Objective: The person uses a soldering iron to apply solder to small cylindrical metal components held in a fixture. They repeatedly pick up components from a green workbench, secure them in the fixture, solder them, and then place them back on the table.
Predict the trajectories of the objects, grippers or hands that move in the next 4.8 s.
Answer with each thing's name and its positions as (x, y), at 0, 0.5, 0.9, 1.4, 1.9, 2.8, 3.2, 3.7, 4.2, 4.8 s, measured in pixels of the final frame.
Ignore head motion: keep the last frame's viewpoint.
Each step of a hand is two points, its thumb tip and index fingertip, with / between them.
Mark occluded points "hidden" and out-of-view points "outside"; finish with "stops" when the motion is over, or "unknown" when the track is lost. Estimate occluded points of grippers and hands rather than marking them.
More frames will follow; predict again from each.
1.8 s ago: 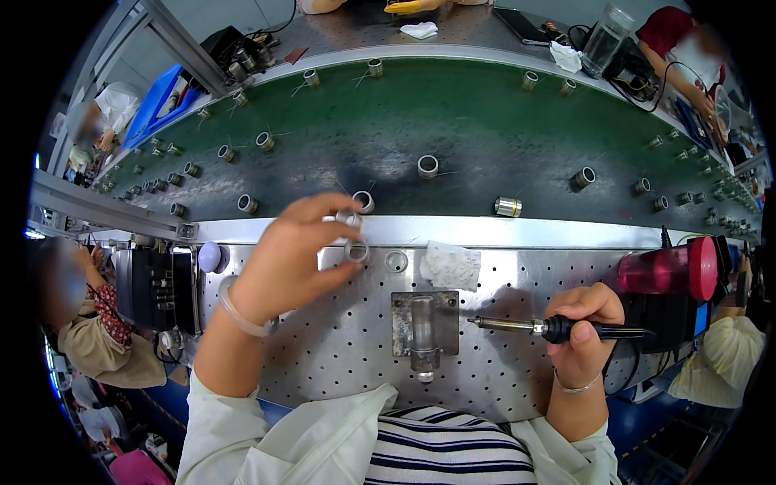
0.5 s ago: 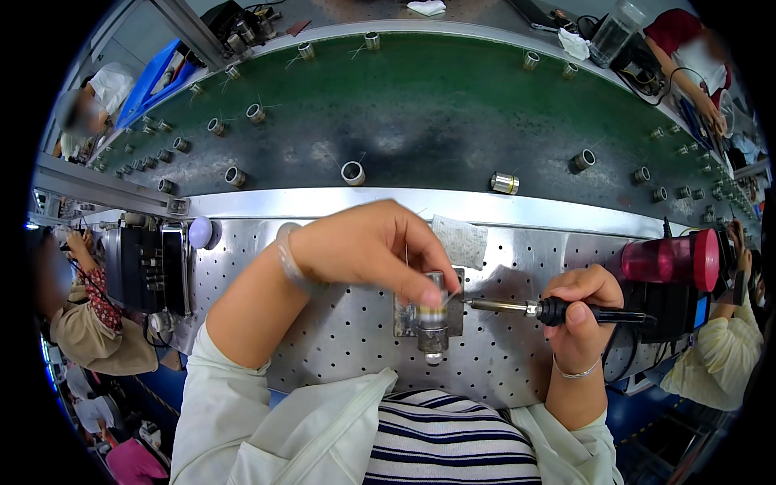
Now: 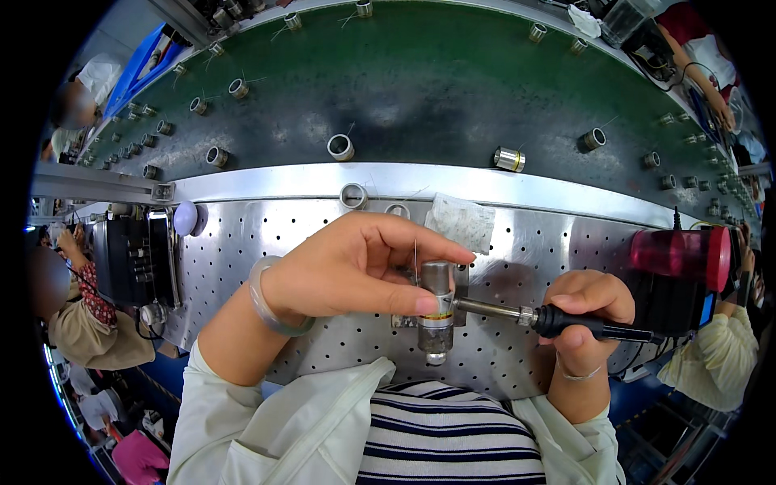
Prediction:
black-handled soldering iron: (550, 321) (551, 328) (555, 333) (555, 332) (555, 331) (569, 323) (564, 322) (561, 328) (566, 325) (598, 300)
metal cylinder with wire leads: (436, 310) (441, 311) (444, 309) (448, 307) (449, 308) (453, 309) (454, 308) (457, 307) (463, 305) (257, 67)
left hand: (428, 310)/(464, 257) (430, 321)/(438, 300) (429, 327)/(429, 313) (432, 326)/(438, 312) (445, 319)/(481, 229) (439, 310)/(473, 230) (440, 310)/(473, 229) (450, 315)/(477, 226) (461, 312)/(483, 223) (276, 78)/(273, 58)
right hand: (558, 333)/(563, 302) (560, 338)/(566, 309) (556, 347)/(568, 313) (556, 349)/(569, 312) (559, 346)/(571, 313) (581, 333)/(585, 300) (572, 335)/(578, 301) (568, 345)/(578, 308) (576, 339)/(583, 304) (625, 300)/(611, 286)

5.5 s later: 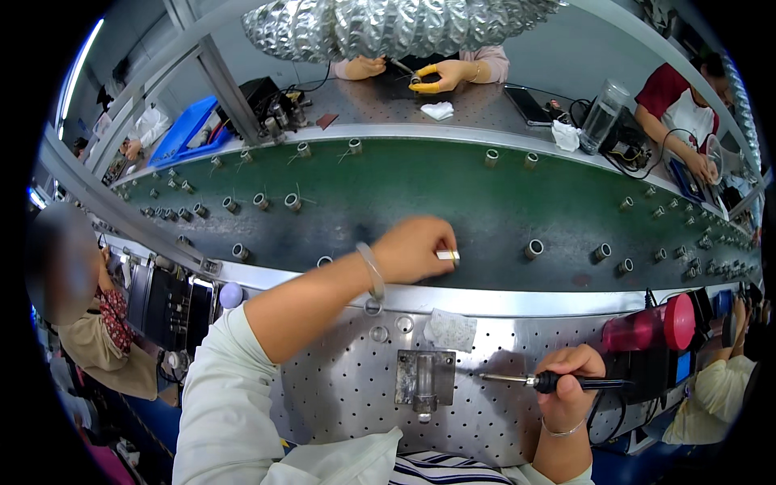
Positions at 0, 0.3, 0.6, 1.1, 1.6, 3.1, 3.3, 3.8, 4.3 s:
black-handled soldering iron: (546, 382) (545, 380) (550, 387) (535, 370) (533, 383) (520, 396) (521, 397) (522, 400) (531, 392)
metal cylinder with wire leads: (373, 306) (373, 306) (373, 306) (381, 305) (430, 378) (442, 382) (442, 382) (445, 384) (448, 386)
metal cylinder with yellow band: (447, 257) (400, 151) (411, 161) stops
left hand: (447, 258)/(447, 242) (401, 159)/(400, 141) (397, 234)/(405, 211) (377, 322)/(376, 315) (421, 368)/(448, 320) (431, 395)/(435, 383) (434, 384)/(453, 355) (444, 392)/(466, 338) (441, 389)/(462, 339)
right hand: (565, 378)/(559, 370) (563, 377)/(558, 367) (571, 382)/(563, 372) (553, 367)/(547, 360) (550, 381)/(545, 369) (524, 404)/(532, 382) (523, 407)/(531, 383) (528, 408)/(538, 386) (542, 399)/(545, 377)

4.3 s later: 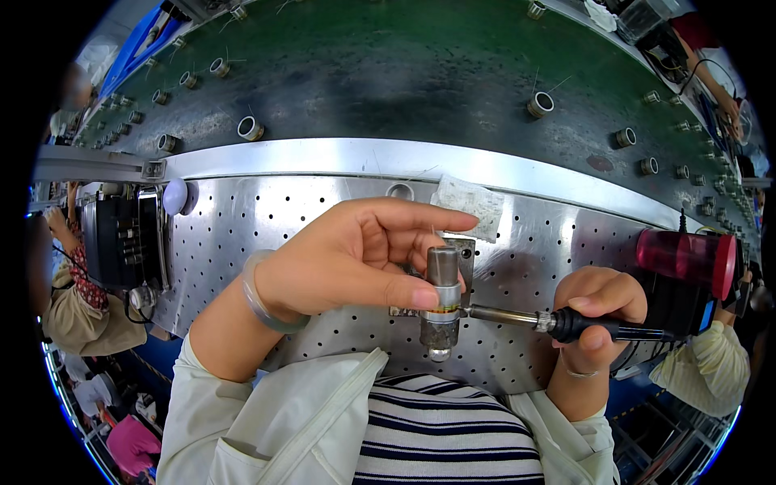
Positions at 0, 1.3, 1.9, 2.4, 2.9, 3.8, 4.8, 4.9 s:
black-handled soldering iron: (565, 324) (563, 325) (567, 330) (566, 333) (573, 328) (606, 294) stops
metal cylinder with wire leads: (441, 301) (452, 301) (456, 300) (461, 300) (467, 302) (251, 29) (254, 52) (254, 52)
metal cylinder with wire leads: (321, 218) (321, 218) (321, 218) (321, 218) (321, 218) (321, 218) (471, 240) (473, 241)
left hand: (431, 310)/(463, 224) (440, 311)/(466, 221) (444, 310)/(471, 220) (447, 310)/(472, 221) (459, 313)/(477, 220) (271, 47)/(268, 28) (444, 238)/(445, 224) (444, 240)/(451, 219)
right hand: (581, 340)/(585, 301) (569, 344)/(580, 306) (567, 353)/(583, 313) (564, 356)/(583, 317) (576, 349)/(590, 309) (632, 298)/(619, 278) stops

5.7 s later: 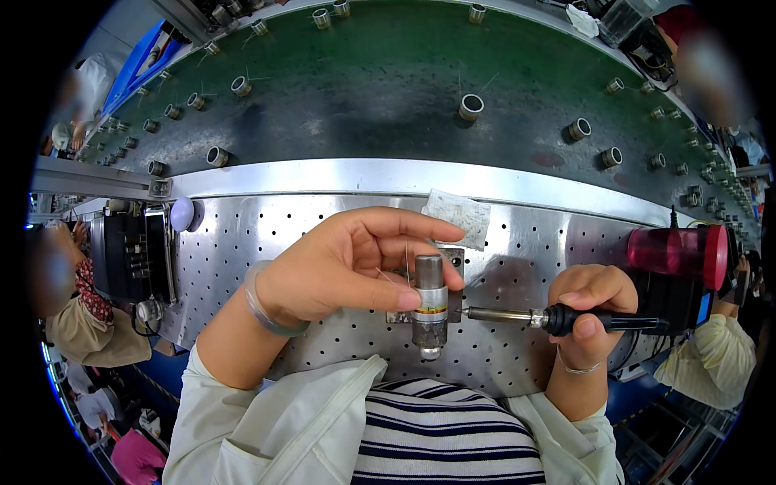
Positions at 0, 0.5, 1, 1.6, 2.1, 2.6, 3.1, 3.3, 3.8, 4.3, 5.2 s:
left hand: (418, 311)/(456, 235) (420, 321)/(426, 298) unknown
right hand: (572, 325)/(575, 298) (550, 338)/(557, 308) (547, 343)/(560, 306) (548, 346)/(561, 309) (582, 329)/(586, 299) (565, 339)/(571, 298) (568, 333)/(573, 296) (562, 335)/(570, 300) (567, 343)/(577, 304) (556, 346)/(570, 305) (557, 349)/(571, 306)

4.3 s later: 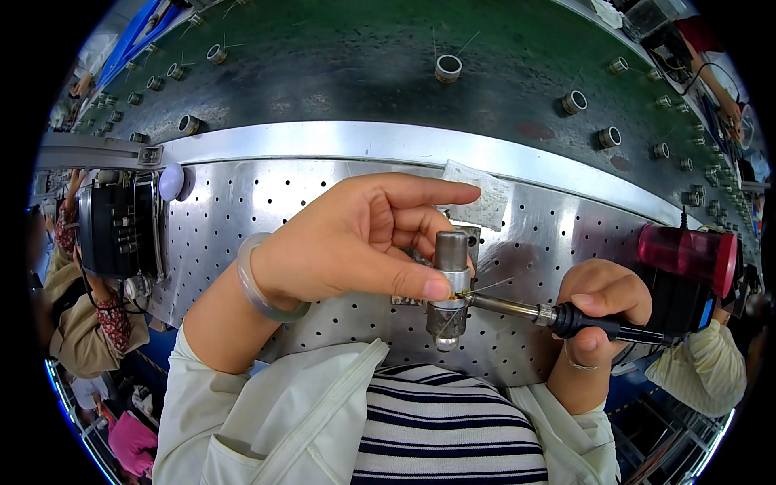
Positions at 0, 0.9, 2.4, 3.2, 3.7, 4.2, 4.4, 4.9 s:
black-handled soldering iron: (565, 320) (566, 320) (602, 283) (594, 289) (566, 314) stops
metal cylinder with wire leads: (451, 287) (450, 285) (234, 36) stops
metal cylinder with wire leads: hidden hidden (376, 201) (454, 232) (452, 284) (458, 286) stops
left hand: (441, 298)/(469, 196) (441, 294)/(468, 194) (272, 52)/(264, 22) (440, 237)/(453, 200) (439, 296)/(459, 256) (439, 306)/(447, 288) (443, 310)/(453, 288) (448, 289)/(488, 232)
right hand: (564, 344)/(581, 301) (565, 347)/(583, 302) (626, 285)/(613, 268) (618, 293)/(608, 271) (578, 324)/(582, 294) (572, 334)/(584, 298) stops

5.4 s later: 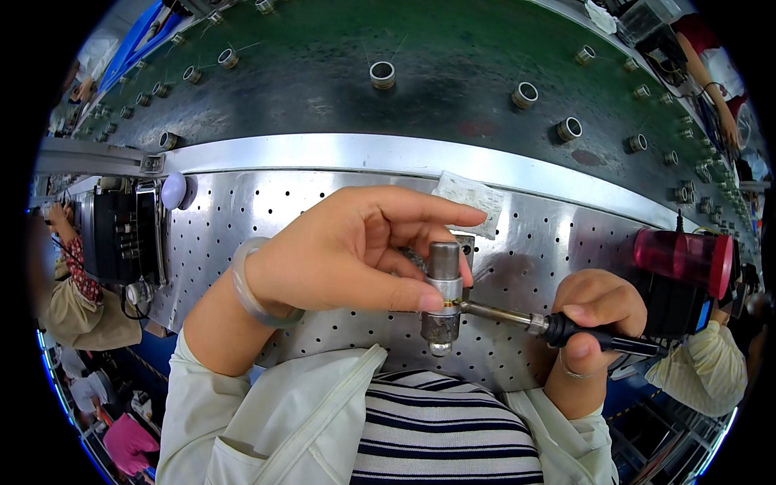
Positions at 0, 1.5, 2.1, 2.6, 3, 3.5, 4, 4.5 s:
black-handled soldering iron: (558, 330) (566, 322) (567, 325) (576, 325) (571, 327) (597, 312) (599, 297) (615, 293)
metal cylinder with wire leads: (444, 296) (452, 295) (456, 296) (460, 296) (463, 296) (458, 289) (229, 44) hidden
left hand: (439, 311)/(478, 215) (447, 312)/(481, 209) (451, 315)/(481, 212) (452, 310)/(484, 208) (457, 310)/(485, 208) (448, 295)/(489, 199) (252, 50)/(244, 36) (381, 68)/(387, 40)
right hand: (563, 344)/(578, 310) (573, 337)/(585, 302) (566, 342)/(583, 305) (577, 346)/(590, 305) (572, 347)/(586, 307) (622, 327)/(616, 291) (628, 304)/(616, 278) (646, 299)/(629, 280)

